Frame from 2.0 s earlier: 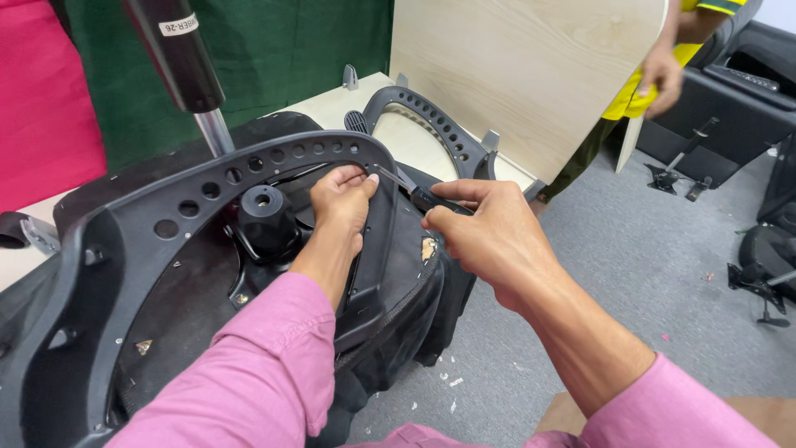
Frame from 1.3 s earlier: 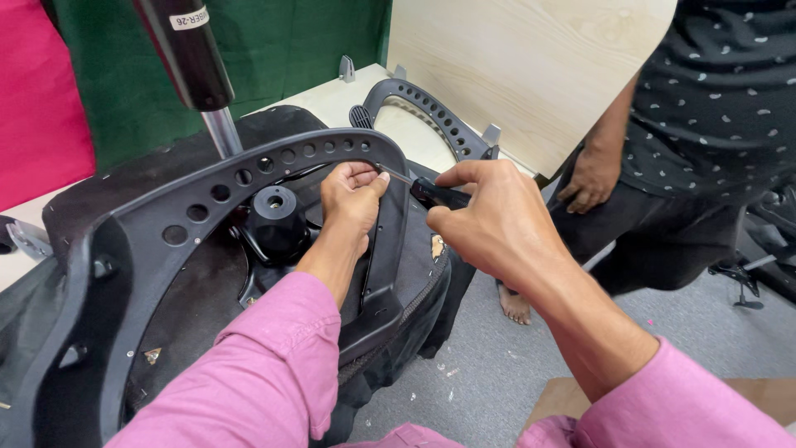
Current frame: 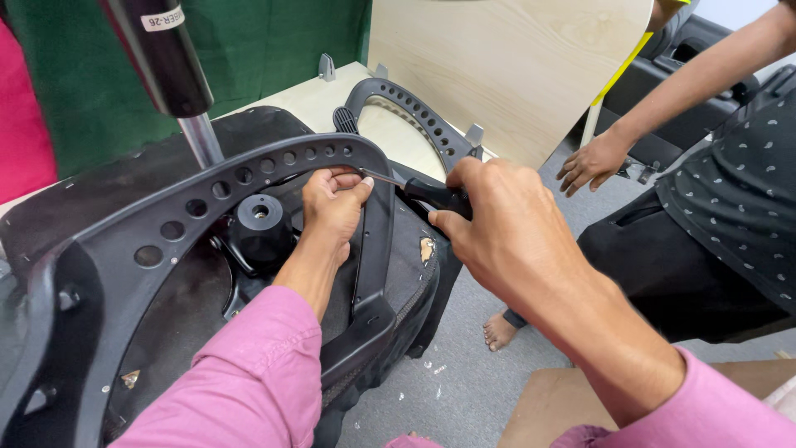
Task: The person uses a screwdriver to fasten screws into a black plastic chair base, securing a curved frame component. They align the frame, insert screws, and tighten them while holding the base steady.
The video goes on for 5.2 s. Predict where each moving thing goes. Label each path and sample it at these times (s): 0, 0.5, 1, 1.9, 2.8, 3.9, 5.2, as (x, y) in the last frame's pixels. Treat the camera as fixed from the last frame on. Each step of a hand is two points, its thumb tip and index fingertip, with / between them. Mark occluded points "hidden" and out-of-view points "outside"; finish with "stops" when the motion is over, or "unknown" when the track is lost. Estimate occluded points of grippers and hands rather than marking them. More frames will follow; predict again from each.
black-handled screwdriver: (420, 190) (410, 189) (413, 182) (419, 185) (407, 189) (409, 189) (400, 179)
right hand: (434, 214)/(456, 190) (414, 214)/(438, 206) (433, 207)/(449, 191) (418, 196)/(443, 182) (410, 204)/(424, 193) (429, 205)/(436, 194) (419, 190)/(416, 176)

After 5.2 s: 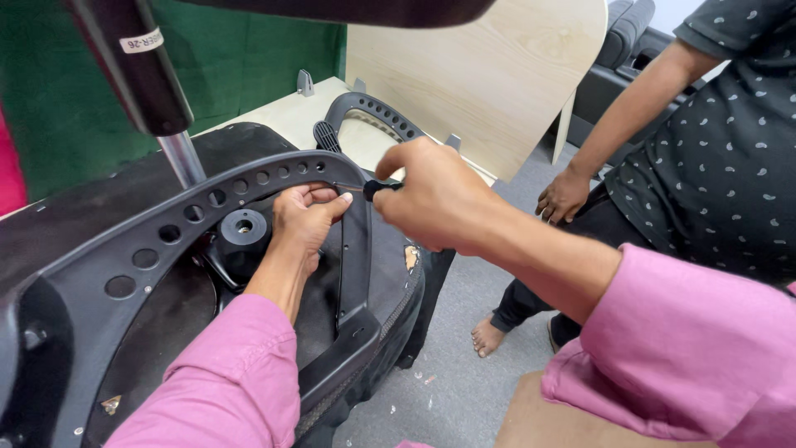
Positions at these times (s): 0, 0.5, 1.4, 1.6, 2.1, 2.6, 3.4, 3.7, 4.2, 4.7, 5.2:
black-handled screwdriver: (378, 190) (377, 191) (405, 197) (389, 195) (392, 198) (378, 194) (380, 197) (393, 191) (384, 186) (367, 199) (364, 194)
right hand: (396, 201)/(394, 187) (392, 198)/(393, 191) (398, 192)/(402, 196) (397, 200)/(406, 200) (401, 181)/(397, 193) (390, 196)/(390, 205) (407, 213)/(408, 205) (383, 196)/(393, 211) (376, 182)/(381, 192) (368, 199)/(374, 194) (376, 202)/(382, 182)

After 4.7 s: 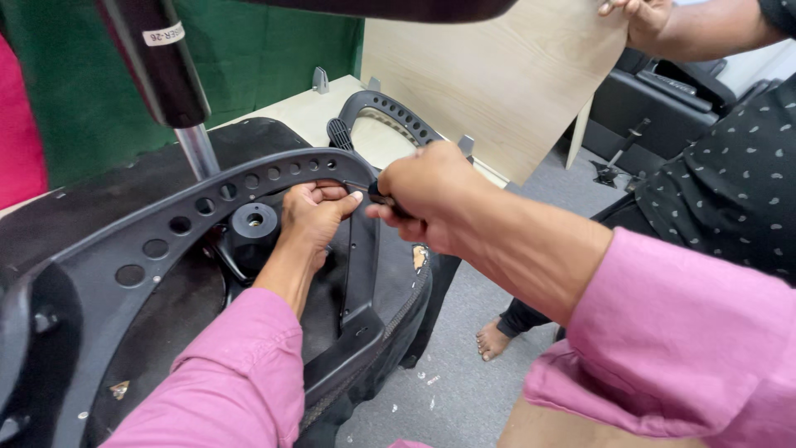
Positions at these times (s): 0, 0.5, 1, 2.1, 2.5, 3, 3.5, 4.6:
black-handled screwdriver: (379, 194) (376, 189) (421, 254) (298, 362) (299, 352) (321, 330) (356, 319) (370, 317)
curved black perforated chair frame: (198, 221) (197, 233) (155, 272) stops
small screw: hidden hidden hidden hidden hidden (219, 297) (275, 283) (290, 280)
left hand: (359, 195)/(349, 184) (358, 193)/(347, 183) (354, 216)/(345, 192) (147, 286)/(134, 306) (186, 290)/(188, 302) (212, 295)/(204, 298) (263, 285)/(271, 278) (278, 281)/(288, 273)
right hand: (380, 194)/(387, 190) (389, 198)/(395, 178) (428, 239)/(423, 256) (298, 370)/(311, 355) (301, 357)/(311, 345) (324, 333)/(328, 330) (371, 327)/(367, 315) (388, 326)/(381, 315)

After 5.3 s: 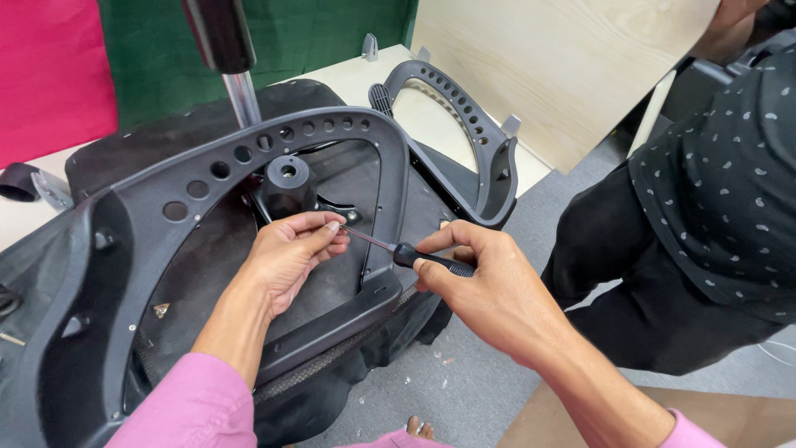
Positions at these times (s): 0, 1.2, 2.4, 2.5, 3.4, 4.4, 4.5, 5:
black-handled screwdriver: (409, 256) (422, 244) (429, 249) (430, 244) (435, 238) (444, 238) stops
small screw: (342, 227) (385, 210) (378, 212) (377, 207) stops
left hand: (334, 223)/(343, 221) (386, 220)/(384, 204) (373, 214)/(378, 203) (364, 206)/(371, 194) (362, 206)/(369, 200) (369, 201)/(368, 197) (370, 203)/(370, 198) (369, 204)/(377, 196)
right hand: (418, 264)/(424, 257) (423, 252)/(439, 246) (435, 256)/(442, 248) (435, 250)/(440, 247) (442, 241)/(442, 240) (452, 240)/(451, 241) stops

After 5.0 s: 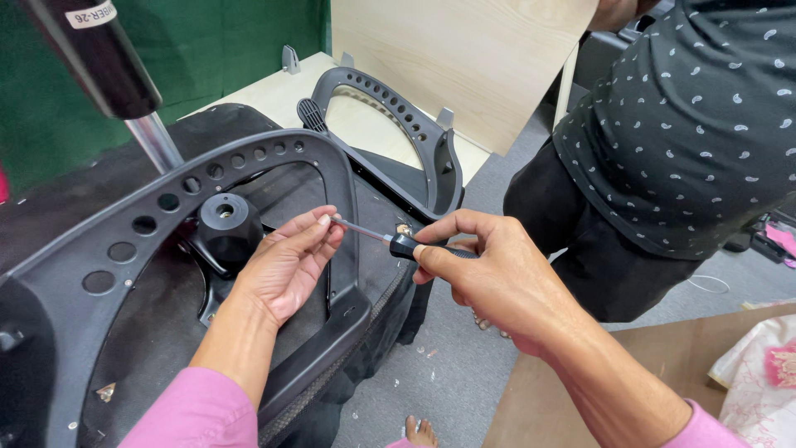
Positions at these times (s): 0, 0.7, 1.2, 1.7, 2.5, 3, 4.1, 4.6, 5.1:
black-handled screwdriver: (407, 246) (408, 242) (400, 249) (387, 248) (375, 243) (371, 243) (367, 230) (370, 228) (359, 232)
left hand: (324, 221)/(332, 211) (331, 222)/(338, 211) (345, 240)/(342, 224) (347, 239)/(344, 224) (350, 234)/(346, 218) (350, 233)/(342, 215) stops
right hand: (416, 251)/(417, 248) (421, 246)/(420, 240) (412, 260)/(413, 248) (396, 263)/(404, 247) (395, 256)/(411, 256) (384, 220)/(398, 240) (369, 248)/(402, 218) (382, 246)/(415, 233) (369, 223)/(394, 221)

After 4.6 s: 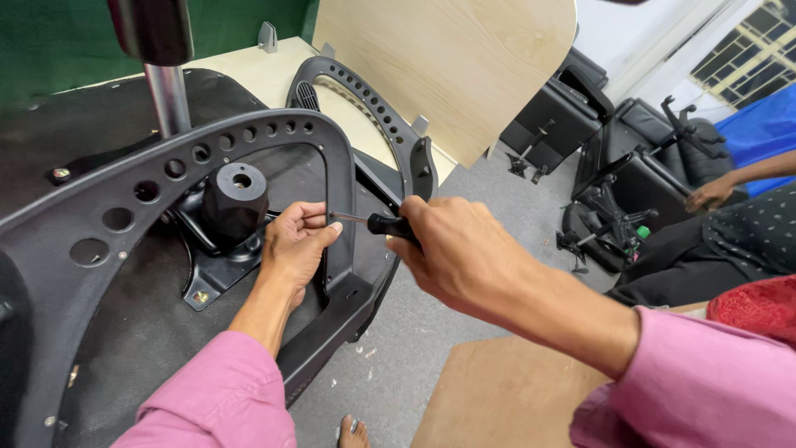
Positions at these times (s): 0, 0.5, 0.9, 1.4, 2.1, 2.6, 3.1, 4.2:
black-handled screwdriver: (383, 225) (373, 228) (364, 224) (368, 225) (352, 277) (312, 331) (326, 318) (386, 282)
curved black perforated chair frame: (190, 175) (187, 177) (185, 176) (186, 178) (147, 193) stops
left hand: (339, 228)/(330, 209) (335, 229)/(327, 210) (335, 227)/(329, 208) (334, 229)/(330, 210) (294, 247)/(286, 227) (121, 258)/(68, 253) (81, 249)/(63, 257) (278, 236)/(273, 228)
right hand: (395, 243)/(424, 235) (387, 220)/(406, 221) (383, 248)/(399, 239) (390, 244)/(401, 236) (353, 289)/(356, 303) (309, 347)/(310, 357) (329, 336)/(326, 340) (388, 293)/(376, 306)

